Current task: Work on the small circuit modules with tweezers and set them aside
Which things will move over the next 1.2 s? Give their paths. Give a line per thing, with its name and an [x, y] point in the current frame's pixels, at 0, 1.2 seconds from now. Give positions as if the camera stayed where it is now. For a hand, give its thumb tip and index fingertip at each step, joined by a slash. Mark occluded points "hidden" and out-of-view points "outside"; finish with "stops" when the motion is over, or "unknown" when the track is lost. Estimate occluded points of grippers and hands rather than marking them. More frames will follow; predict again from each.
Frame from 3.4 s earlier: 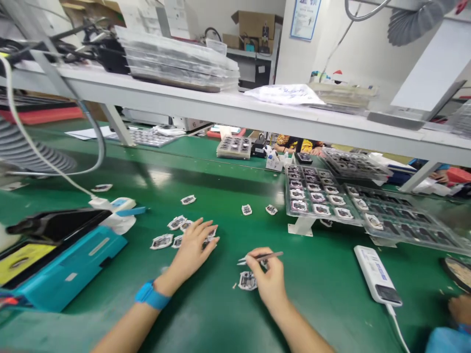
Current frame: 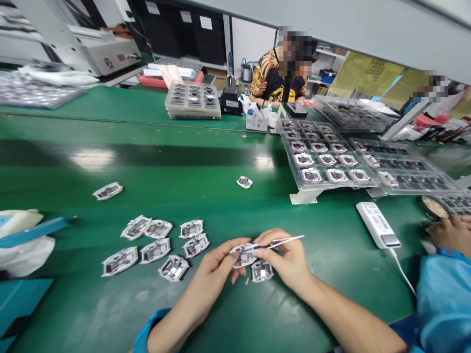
left hand: [244, 248]/[250, 243] [252, 255]/[252, 240]

